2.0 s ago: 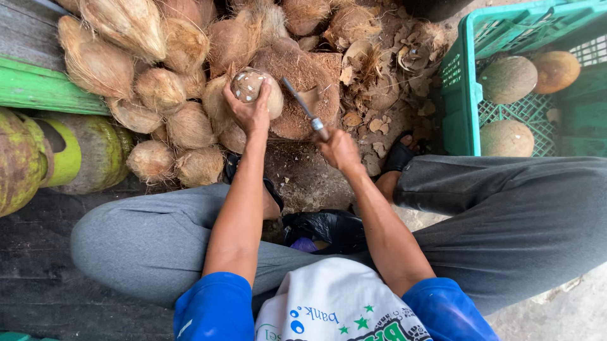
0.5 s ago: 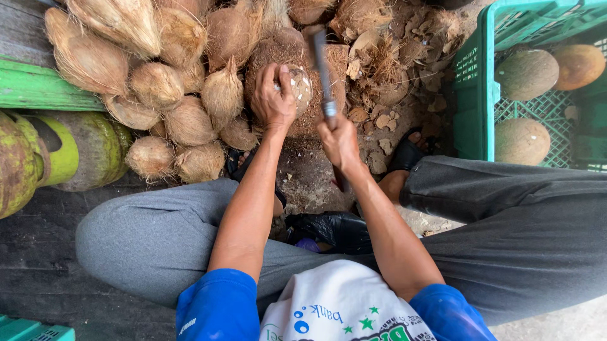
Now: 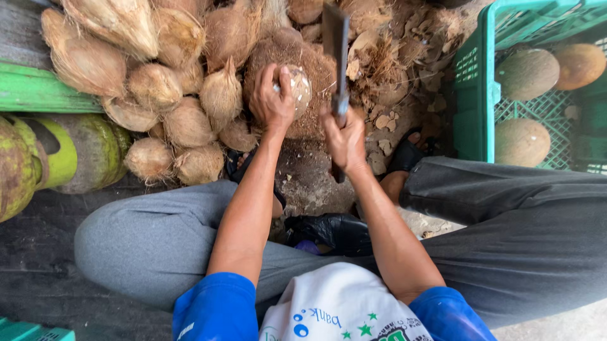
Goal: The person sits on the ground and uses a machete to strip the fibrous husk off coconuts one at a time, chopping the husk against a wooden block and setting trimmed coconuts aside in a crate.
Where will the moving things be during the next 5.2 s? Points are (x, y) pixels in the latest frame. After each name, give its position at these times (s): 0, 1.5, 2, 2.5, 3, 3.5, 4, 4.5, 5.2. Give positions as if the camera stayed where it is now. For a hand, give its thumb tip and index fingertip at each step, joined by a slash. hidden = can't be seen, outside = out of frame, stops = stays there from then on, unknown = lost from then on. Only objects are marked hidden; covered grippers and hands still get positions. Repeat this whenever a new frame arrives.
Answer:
machete with wooden handle: (340, 97) (325, 103) (326, 108) (327, 106) (333, 106) (324, 115) (352, 87) (339, 99) (332, 111)
left hand: (283, 68)/(278, 65) (275, 66)/(276, 71) (278, 69)/(273, 68) (277, 66)/(273, 68) (274, 65)/(274, 70) (305, 84)/(265, 63) (287, 68)/(278, 74) (284, 74)/(269, 65) (288, 78)/(275, 66)
right hand: (326, 112)/(330, 125) (315, 122)/(326, 135) (319, 129)/(330, 141) (318, 125)/(326, 140) (319, 126)/(324, 136) (314, 133)/(326, 144) (337, 108)/(349, 125) (323, 119)/(331, 133) (319, 129)/(325, 139)

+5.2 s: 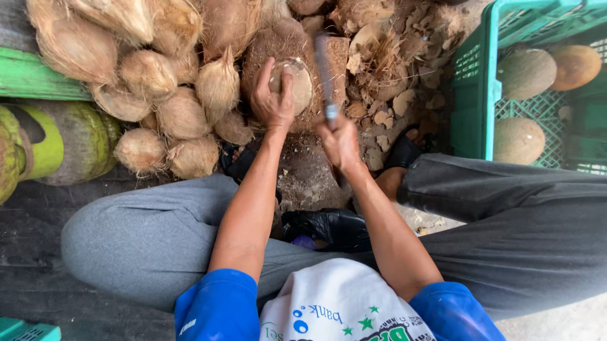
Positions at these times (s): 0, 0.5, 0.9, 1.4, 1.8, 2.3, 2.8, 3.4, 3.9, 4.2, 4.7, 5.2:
machete with wooden handle: (330, 106) (331, 108) (323, 102) (342, 98) (329, 99) (332, 101) (331, 105) (323, 112) (341, 93) (336, 99) (331, 110) (326, 110)
round coconut with white spots: (288, 86) (288, 87) (282, 87) (283, 87) (278, 81) (285, 85) (285, 87) (272, 81) (283, 86) (289, 87) stops
left hand: (287, 71)/(273, 59) (286, 71)/(271, 60) (290, 71)/(268, 54) (288, 73)/(272, 58) (278, 63)/(253, 58) (275, 64)/(267, 72) (282, 67)/(272, 71) (289, 64)/(239, 64) (283, 63)/(268, 62) (286, 68)/(273, 68) (285, 72)/(275, 67) (292, 72)/(277, 65)
right hand: (317, 124)/(323, 134) (315, 124)/(322, 136) (311, 126)/(320, 134) (315, 117)/(320, 131) (317, 121)/(327, 131) (323, 123)/(323, 129) (326, 133)/(325, 136) (316, 136)/(321, 142) (323, 115)/(332, 128) (321, 124)/(323, 131) (320, 135)/(326, 144) (315, 128)/(321, 139)

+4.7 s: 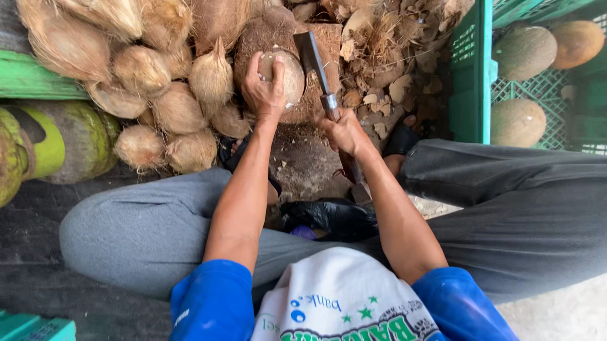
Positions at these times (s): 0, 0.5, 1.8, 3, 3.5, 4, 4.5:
machete with wooden handle: (327, 98) (322, 98) (330, 88) (336, 83) (322, 95) stops
right hand: (317, 123)/(323, 132) (311, 116)/(318, 127) (313, 108)/(318, 119) (318, 103)/(326, 114) (314, 116)/(315, 124) (312, 115)/(322, 124) (314, 115)/(320, 126)

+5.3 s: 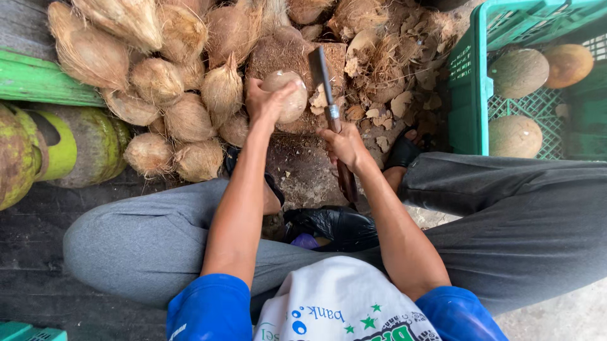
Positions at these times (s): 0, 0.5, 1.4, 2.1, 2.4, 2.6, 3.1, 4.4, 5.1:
machete with wooden handle: (332, 107) (343, 98) (318, 104) (325, 110) (320, 115) (336, 101) (320, 110) (344, 99) (329, 116)
left hand: (296, 87)/(267, 85) (270, 65)/(274, 74) (272, 71)/(280, 79) (277, 70)/(281, 73) (289, 76)/(270, 86) (300, 94)/(268, 59) (279, 71)/(273, 69) (285, 80)/(274, 72) (282, 70)/(283, 72)
right hand: (319, 131)/(327, 141) (330, 117)/(337, 129) (316, 125)/(320, 138) (318, 133)/(325, 140) (310, 135)/(319, 144) (320, 125)/(325, 135) (315, 131)/(321, 138) (331, 122)/(334, 132) (327, 131)/(333, 141)

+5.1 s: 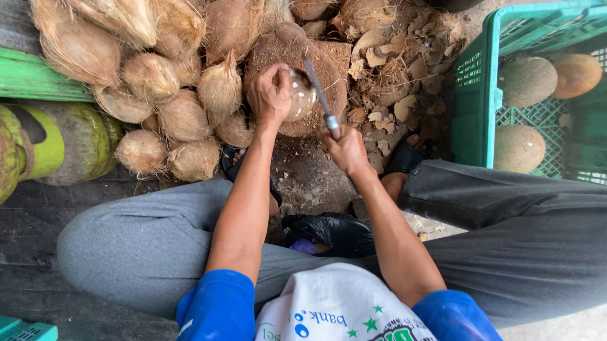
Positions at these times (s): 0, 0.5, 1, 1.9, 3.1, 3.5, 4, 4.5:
machete with wooden handle: (329, 117) (338, 117) (345, 113) (338, 113) (338, 113) (335, 104) (326, 172) (304, 125)
round coconut with white spots: (291, 95) (297, 94) (302, 92) (298, 89) (288, 92) (277, 92) (398, 54) (473, 140)
left hand: (282, 68)/(284, 69) (296, 66)/(288, 68) (291, 63)/(295, 70) (281, 61)/(288, 72) (294, 77)/(274, 74) (297, 103)/(272, 68) (412, 75)/(388, 17) (464, 166)/(499, 133)
right hand: (327, 132)/(332, 142) (328, 136)/(336, 148) (334, 131)/(337, 142) (334, 132)/(333, 142) (323, 130)/(335, 142) (324, 123)/(332, 135) (305, 127)/(312, 137) (288, 134)/(298, 150)

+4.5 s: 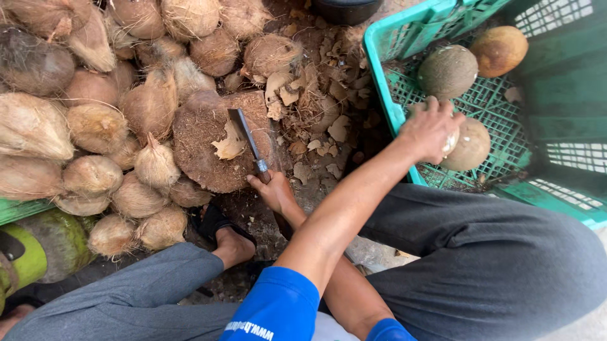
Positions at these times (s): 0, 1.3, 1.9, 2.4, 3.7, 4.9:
machete with wooden handle: (261, 163) (332, 118) (303, 157) (297, 163) (308, 119) (284, 138)
round coconut with white spots: (433, 131) (443, 114) stops
brown coconut with fibrous husk: (271, 58) (271, 58) (282, 59) (285, 57) (231, 137) (230, 136)
left hand: (432, 159)/(459, 116) (198, 124)/(160, 118) (294, 47)/(265, 60) (307, 60)/(260, 34) (215, 106)/(216, 104) (215, 108)/(222, 114)
right hand: (247, 176)/(262, 188) (314, 131)/(319, 141) (287, 169)/(296, 181) (286, 172)/(294, 189) (287, 142)/(292, 152) (279, 161)/(282, 168)

